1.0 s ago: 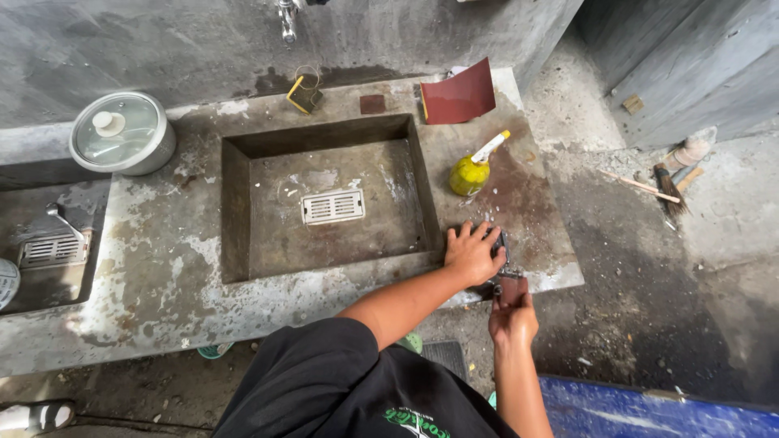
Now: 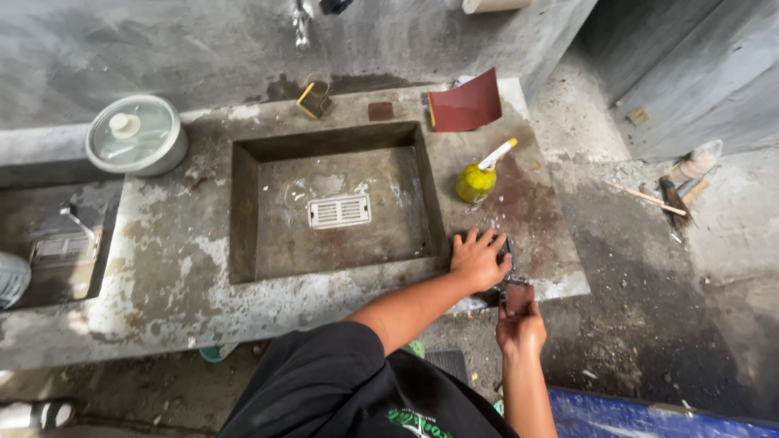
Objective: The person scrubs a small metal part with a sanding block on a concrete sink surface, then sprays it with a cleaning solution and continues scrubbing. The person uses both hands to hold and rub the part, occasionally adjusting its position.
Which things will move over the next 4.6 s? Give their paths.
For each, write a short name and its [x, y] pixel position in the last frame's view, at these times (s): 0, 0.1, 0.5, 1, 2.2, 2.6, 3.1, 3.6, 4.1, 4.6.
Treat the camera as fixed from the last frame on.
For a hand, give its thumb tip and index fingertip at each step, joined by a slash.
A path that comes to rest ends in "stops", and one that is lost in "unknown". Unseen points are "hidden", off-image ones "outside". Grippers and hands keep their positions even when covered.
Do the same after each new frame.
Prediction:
right hand: [537, 294]/[529, 274] [538, 290]/[529, 269] [536, 300]/[524, 280] [537, 285]/[523, 270] [536, 290]/[527, 269] [536, 292]/[527, 271] [536, 296]/[525, 276] [536, 277]/[522, 272] [540, 295]/[533, 275] [543, 293]/[534, 273]

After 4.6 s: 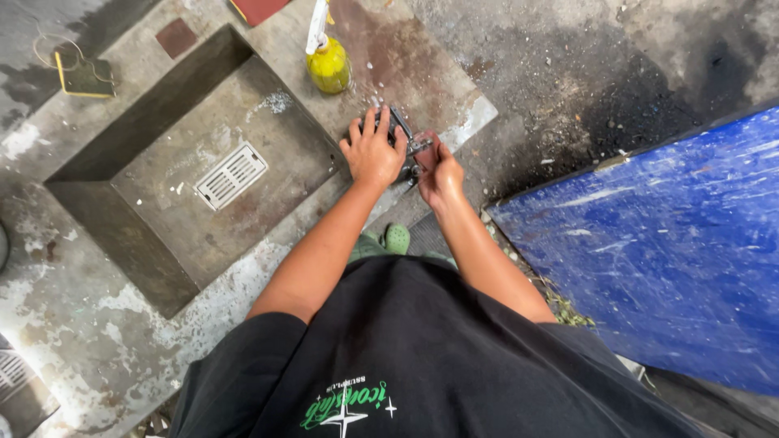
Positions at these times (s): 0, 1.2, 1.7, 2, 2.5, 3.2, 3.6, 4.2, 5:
small reddish-brown sanding block: [426, 152] [427, 157] [426, 157] [435, 151] [433, 154] [430, 155] [430, 154] [436, 151] [443, 145]

